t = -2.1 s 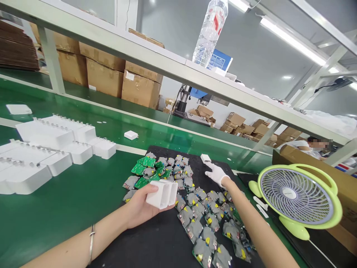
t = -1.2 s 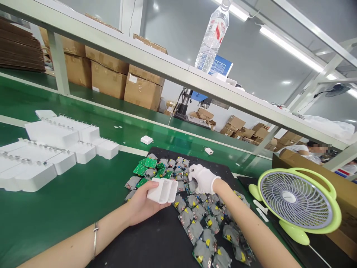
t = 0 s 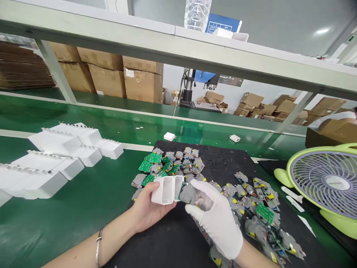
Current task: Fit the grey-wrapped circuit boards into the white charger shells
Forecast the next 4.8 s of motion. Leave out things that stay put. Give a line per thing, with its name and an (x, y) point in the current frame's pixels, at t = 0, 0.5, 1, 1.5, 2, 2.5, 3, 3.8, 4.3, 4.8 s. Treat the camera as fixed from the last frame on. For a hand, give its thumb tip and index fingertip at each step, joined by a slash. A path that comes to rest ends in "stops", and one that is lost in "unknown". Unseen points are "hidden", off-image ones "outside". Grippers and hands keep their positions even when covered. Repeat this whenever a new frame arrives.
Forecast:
white charger shell: (177, 188) (183, 194) (181, 194) (182, 193) (181, 194) (188, 201) (212, 191) (188, 210) (187, 214) (191, 203)
white charger shell: (163, 190) (165, 200) (165, 200) (166, 197) (166, 197) (168, 204) (179, 200) (163, 245) (168, 242) (168, 242)
grey-wrapped circuit board: (189, 194) (186, 199) (186, 198) (188, 195) (187, 195) (184, 201) (204, 192) (187, 221) (190, 210) (192, 200)
left hand: (162, 183)/(170, 180) (160, 194)/(180, 178) (159, 195)/(179, 177) (163, 191)/(180, 178) (163, 190)/(180, 178) (163, 197)/(182, 180) (175, 195)/(182, 180) (185, 239)/(182, 185) (185, 241)/(185, 195) (187, 209)/(190, 203)
right hand: (190, 206)/(190, 183) (196, 203)/(191, 199) (197, 202)/(191, 198) (197, 199)/(194, 192) (198, 199)/(192, 195) (191, 210)/(194, 174) (198, 195)/(196, 175) (177, 233)/(179, 189) (177, 240)/(179, 201) (195, 186)/(180, 202)

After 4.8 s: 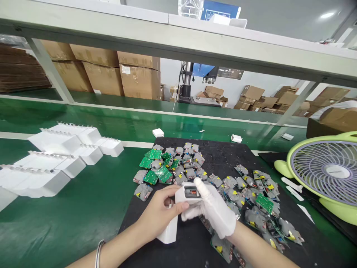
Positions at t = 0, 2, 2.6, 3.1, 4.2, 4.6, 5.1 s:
white charger shell: (189, 194) (252, 140) (258, 145) stops
white charger shell: (168, 231) (172, 224) (164, 231) (176, 211) (170, 188) (172, 187) (174, 189)
grey-wrapped circuit board: hidden hidden (200, 159) (204, 158) (189, 179) (183, 194) (183, 192)
left hand: (188, 202)/(190, 196) (175, 252)/(191, 217) (159, 257)/(190, 220) (182, 238)/(186, 201) (180, 198)/(179, 175) (177, 196)/(182, 177) (176, 196)/(184, 179)
right hand: (194, 179)/(180, 195) (233, 137)/(232, 139) (199, 165)/(200, 155) (207, 150)/(206, 153) (196, 189)/(193, 174) (197, 201)/(189, 191) (193, 199)/(185, 189)

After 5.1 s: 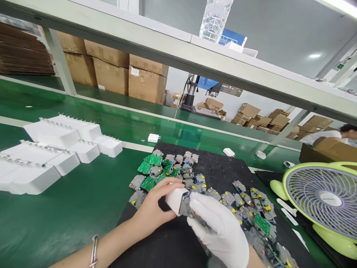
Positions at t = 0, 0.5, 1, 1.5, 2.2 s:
white charger shell: (177, 201) (186, 220) (193, 205) (193, 211) (188, 226)
grey-wrapped circuit board: (186, 205) (189, 223) (194, 212) hidden hidden
left hand: (176, 208)/(186, 191) (188, 245)/(194, 205) (185, 211)/(191, 192) (184, 250)/(193, 189) (190, 261)/(188, 192)
right hand: (196, 214)/(190, 203) (195, 217)/(185, 185) (191, 222)/(189, 196) (182, 232)/(188, 196) (176, 247)/(179, 210)

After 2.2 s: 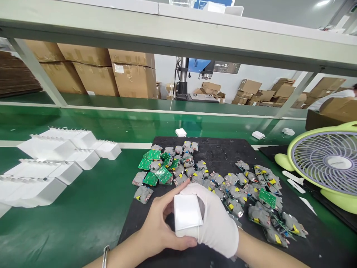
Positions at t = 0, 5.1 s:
left hand: (193, 243)/(187, 181) (47, 202)/(47, 182)
right hand: (175, 234)/(177, 199) (250, 244)/(251, 224)

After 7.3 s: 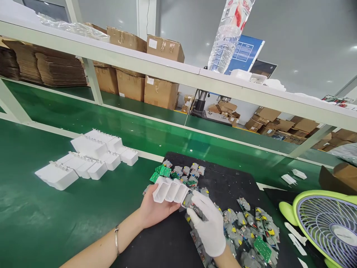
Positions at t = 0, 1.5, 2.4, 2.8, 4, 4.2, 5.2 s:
row of white charger shells: (167, 191) (169, 198) (172, 200) (174, 202) (178, 227) (185, 244) (187, 250)
white charger shell: (185, 197) (189, 206) (213, 194) (212, 199) (206, 199) (208, 199) (210, 196)
grey-wrapped circuit board: (189, 201) (189, 208) (220, 196) (218, 200) (209, 195) (210, 195) (214, 192)
left hand: (162, 185)/(175, 184) (160, 189)/(178, 190) (165, 194)/(181, 191) (165, 196)/(182, 194) (173, 240)/(182, 202) (178, 266)/(192, 216) outside/(200, 227)
right hand: (193, 208)/(192, 200) (193, 206)/(187, 190) (222, 185)/(211, 181) (217, 187)/(210, 185) (209, 187)/(199, 188) (210, 187)/(202, 187) (217, 188)/(207, 187)

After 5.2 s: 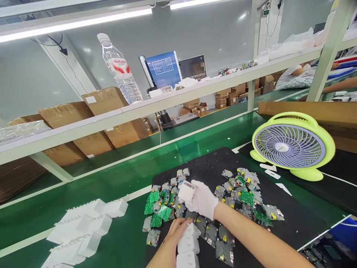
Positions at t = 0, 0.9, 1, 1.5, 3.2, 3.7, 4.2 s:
row of white charger shells: (188, 247) (188, 248) (188, 248) (188, 247) (157, 207) (160, 211) (162, 211)
white charger shell: (187, 191) (188, 202) (188, 200) (190, 195) hidden (181, 158) (181, 158)
grey-wrapped circuit board: (189, 185) (187, 196) (187, 195) (188, 191) hidden hidden hidden
left hand: outside/(192, 221) outside/(189, 223) outside/(190, 223) outside/(191, 222) (146, 207)/(157, 193) (149, 212)/(160, 193) (151, 212)/(162, 193)
right hand: (190, 181)/(182, 186) (186, 185)/(175, 208) (187, 184)/(175, 208) (187, 184)/(180, 205) unknown

